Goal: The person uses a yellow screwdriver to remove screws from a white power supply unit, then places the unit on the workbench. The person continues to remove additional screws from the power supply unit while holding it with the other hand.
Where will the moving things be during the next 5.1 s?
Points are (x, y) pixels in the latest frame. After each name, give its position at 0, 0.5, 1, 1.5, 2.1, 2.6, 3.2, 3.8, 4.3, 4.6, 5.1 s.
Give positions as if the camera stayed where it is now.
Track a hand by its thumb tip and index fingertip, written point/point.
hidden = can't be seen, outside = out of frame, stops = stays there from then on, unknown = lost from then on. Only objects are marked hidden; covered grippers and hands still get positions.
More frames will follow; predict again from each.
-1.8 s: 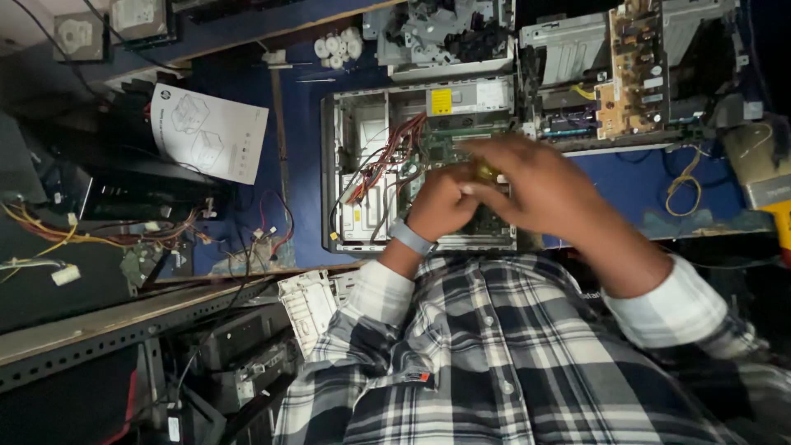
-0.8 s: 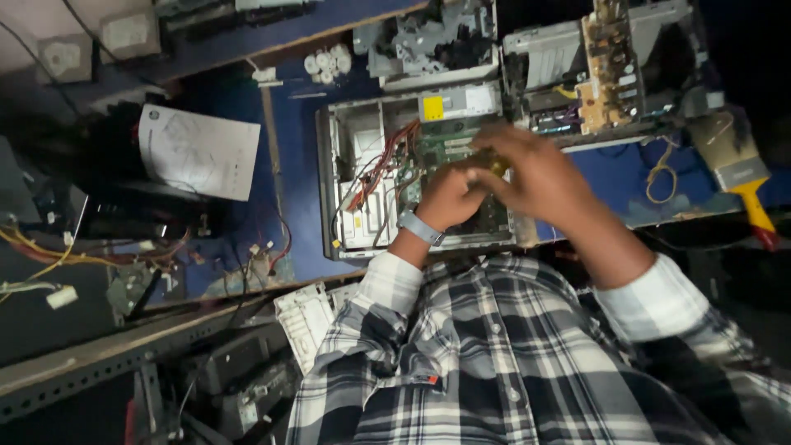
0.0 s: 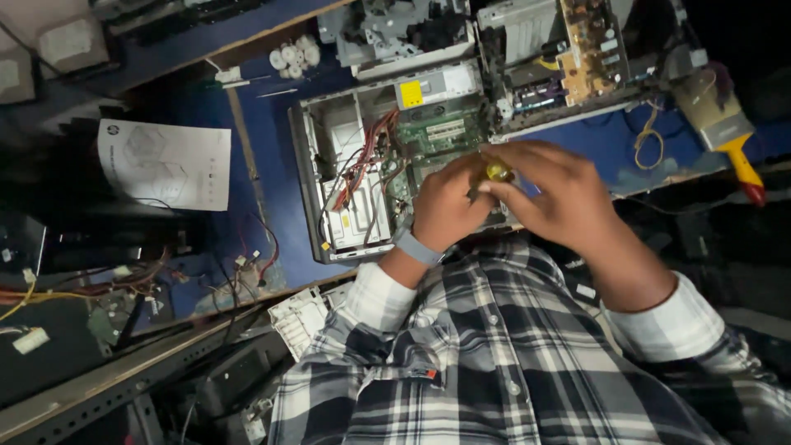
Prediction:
yellow screwdriver: (493, 173) (495, 204) (493, 213) (492, 197) (501, 198) (495, 208) (495, 203) (495, 191) (495, 191) (496, 186) (490, 186)
left hand: (491, 190)/(490, 161) (496, 218)/(492, 197) (491, 222)/(497, 208) (479, 208)/(491, 190) (488, 206)/(501, 188) (510, 219)/(498, 190) (502, 210)/(496, 191) (496, 207)/(502, 193) (500, 203)/(498, 180) (495, 199)/(498, 169) (494, 197)/(496, 167)
right hand: (492, 188)/(494, 147) (495, 220)/(494, 182) (492, 226)/(485, 196) (476, 205)/(506, 190) (480, 202)/(499, 180) (489, 174)/(544, 192) (473, 189)/(523, 197) (471, 196)/(520, 192) (492, 186)/(537, 188) (487, 192)/(493, 172) (499, 191)/(492, 171)

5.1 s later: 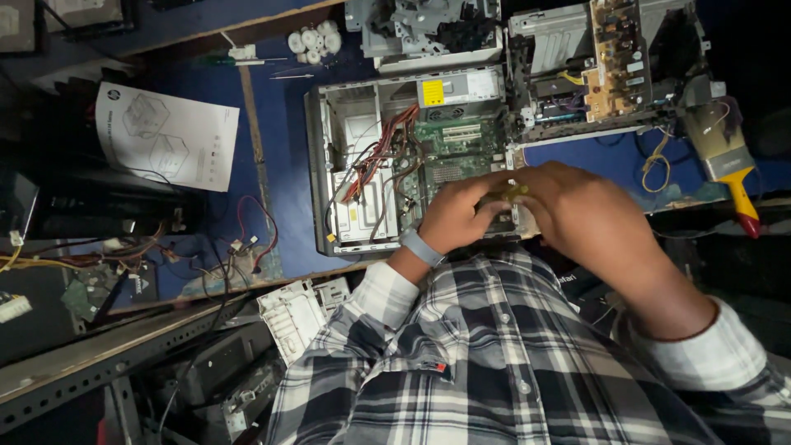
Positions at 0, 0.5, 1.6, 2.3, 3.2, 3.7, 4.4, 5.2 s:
yellow screwdriver: (507, 193) (500, 206) (512, 200) (515, 213) (510, 210) (522, 205) (565, 157) (516, 146)
left hand: (506, 204)/(511, 175) (516, 214)/(510, 195) (509, 208)/(520, 190) (513, 221)/(516, 212) (521, 218)/(525, 196) (527, 215)/(527, 197) (407, 236)/(401, 220) (439, 248)/(434, 235)
right hand: (519, 199)/(515, 177) (504, 222)/(502, 194) (513, 216)/(528, 178) (517, 229)/(511, 197) (522, 204)/(523, 184) (525, 207)/(531, 180) (681, 202)/(692, 193) (531, 209)/(533, 205)

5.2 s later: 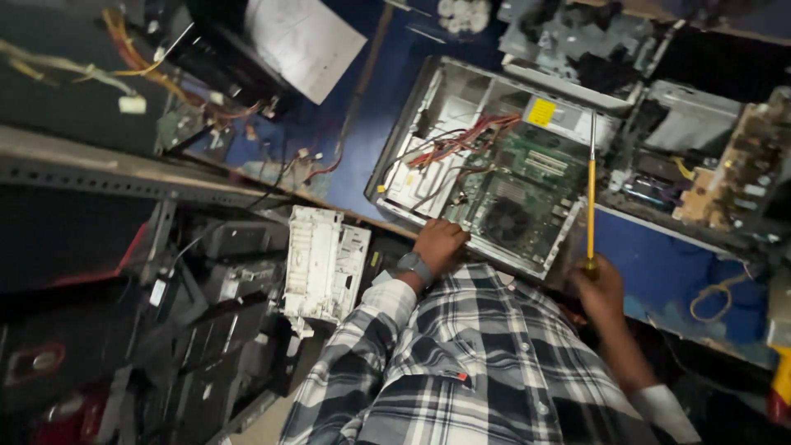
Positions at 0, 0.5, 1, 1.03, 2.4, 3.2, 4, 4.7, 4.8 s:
yellow screwdriver: (591, 204) (583, 190) (596, 200) (597, 202) (609, 211) (519, 172) (495, 172) (545, 182) (544, 186)
open desktop computer case: (489, 169) (489, 169) (489, 169) (489, 169) (491, 162) (445, 121) (432, 123) stops
small grey power supply with fan grille: hidden hidden outside outside (325, 72) stops
large white-grey power supply with cables: hidden hidden outside outside outside outside outside (126, 28) (137, 31)
left hand: (465, 254)/(468, 240) (305, 116)/(295, 102) outside outside (340, 93)/(309, 81) (315, 81)/(292, 60) outside (201, 59)/(101, 41) (208, 55)/(115, 47)
right hand: (569, 268)/(573, 266) (552, 238)/(566, 248) (564, 241)/(571, 255) (565, 241)/(572, 255) (568, 260)/(584, 262) (498, 223)/(518, 226) (490, 219)/(503, 211) (538, 237)/(541, 236) (537, 241)/(541, 242)

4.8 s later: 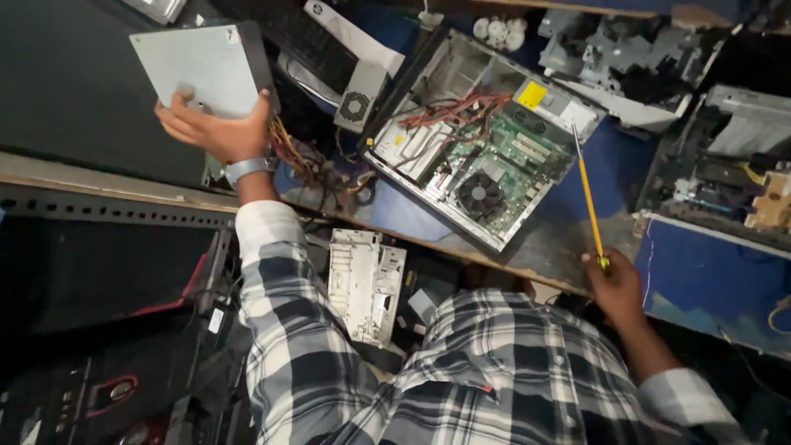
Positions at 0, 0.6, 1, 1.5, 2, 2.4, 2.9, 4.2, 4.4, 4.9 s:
yellow screwdriver: (588, 198) (591, 212) (572, 201) (619, 214) (610, 224) (601, 230) (609, 221) (621, 225) stops
large white-grey power supply with cables: (204, 74) (379, 176) (529, 260) (550, 269) (560, 266) (568, 252) (572, 244) stops
left hand: (256, 90)/(175, 89) (403, 228)/(342, 200) (519, 318)/(497, 274) (524, 315)/(475, 242) (545, 292)/(520, 253) (551, 268)/(535, 244) (539, 258)/(521, 232) (480, 219)/(468, 231) (479, 220)/(467, 237) (473, 221)/(466, 225)
right hand: (585, 255)/(589, 255) (576, 261)/(574, 258) (561, 293)/(564, 234) (576, 303)/(583, 249) (583, 278)/(582, 258) (581, 262)/(579, 262) (579, 257)/(579, 250) (590, 256)/(589, 251) (593, 258)/(593, 252) (595, 259)/(597, 255)

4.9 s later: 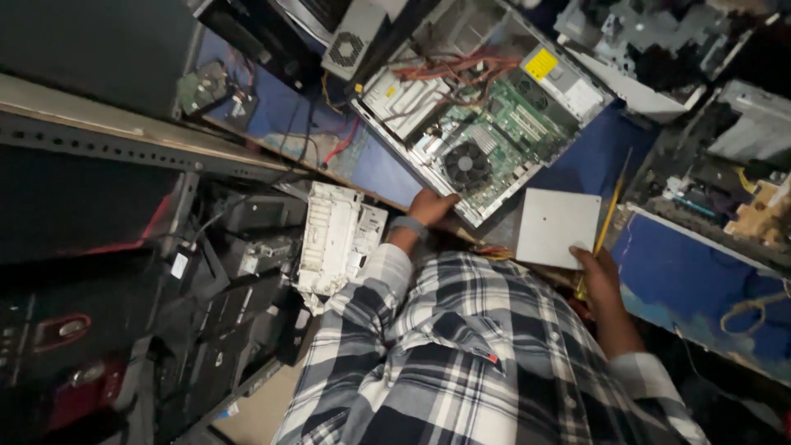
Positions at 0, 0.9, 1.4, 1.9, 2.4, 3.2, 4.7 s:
yellow screwdriver: (608, 216) (629, 230) (629, 234) (630, 230) (624, 235) (615, 199) (612, 198)
open desktop computer case: (480, 106) (492, 109) (492, 109) (488, 104) (480, 92) (450, 88) (466, 99)
small grey power supply with fan grille: (353, 40) (368, 15) outside stops
large white-grey power supply with cables: (557, 229) (577, 246) (578, 247) (578, 240) (572, 241) (546, 224) (510, 211)
left hand: (459, 191)/(451, 194) (369, 42)/(367, 48) (385, 47)/(349, 21) (453, 169)/(412, 150) (437, 157)/(405, 130) (401, 130)/(360, 95) (489, 208)/(466, 222)
right hand: (572, 244)/(575, 239) (592, 255)/(596, 250) (593, 259)/(599, 252) (593, 251)/(596, 247) (585, 252)/(588, 246) (564, 239)/(578, 228) (591, 254)/(589, 244)

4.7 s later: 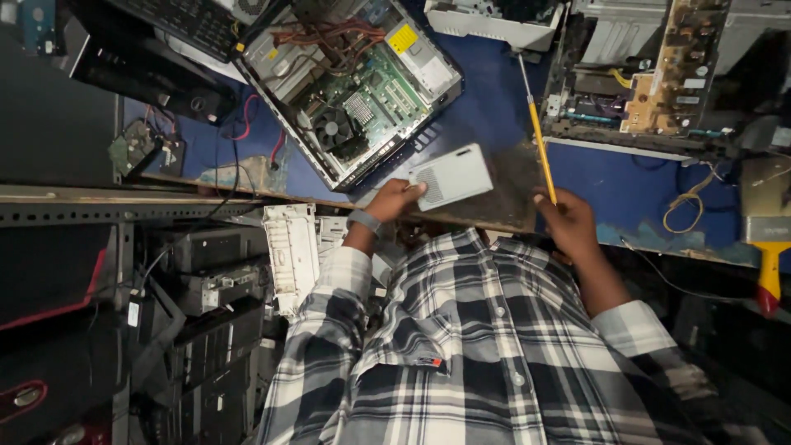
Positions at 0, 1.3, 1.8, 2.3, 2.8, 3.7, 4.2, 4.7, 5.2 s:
yellow screwdriver: (539, 138) (477, 147) (492, 148) (520, 170) (506, 184) (456, 185) (494, 162) (528, 151) (535, 160)
large white-grey power supply with cables: (452, 180) (436, 193) (441, 203) (460, 215) (452, 224) (452, 230) (469, 210) (478, 203) (477, 192)
left hand: (430, 182)/(417, 203) (409, 210)/(387, 171) (426, 226)/(404, 191) (445, 241)/(428, 196) (444, 243)/(426, 199) (440, 245)/(438, 216) (447, 243)/(434, 192) (457, 208)/(448, 180) (456, 190)/(445, 176)
right hand: (536, 197)/(533, 189) (472, 193)/(479, 184) (476, 210)/(480, 206) (497, 231)/(501, 224) (489, 242)/(494, 229) (483, 239)/(500, 230) (512, 218)/(519, 211) (518, 209)/(521, 200) (525, 216)/(528, 205)

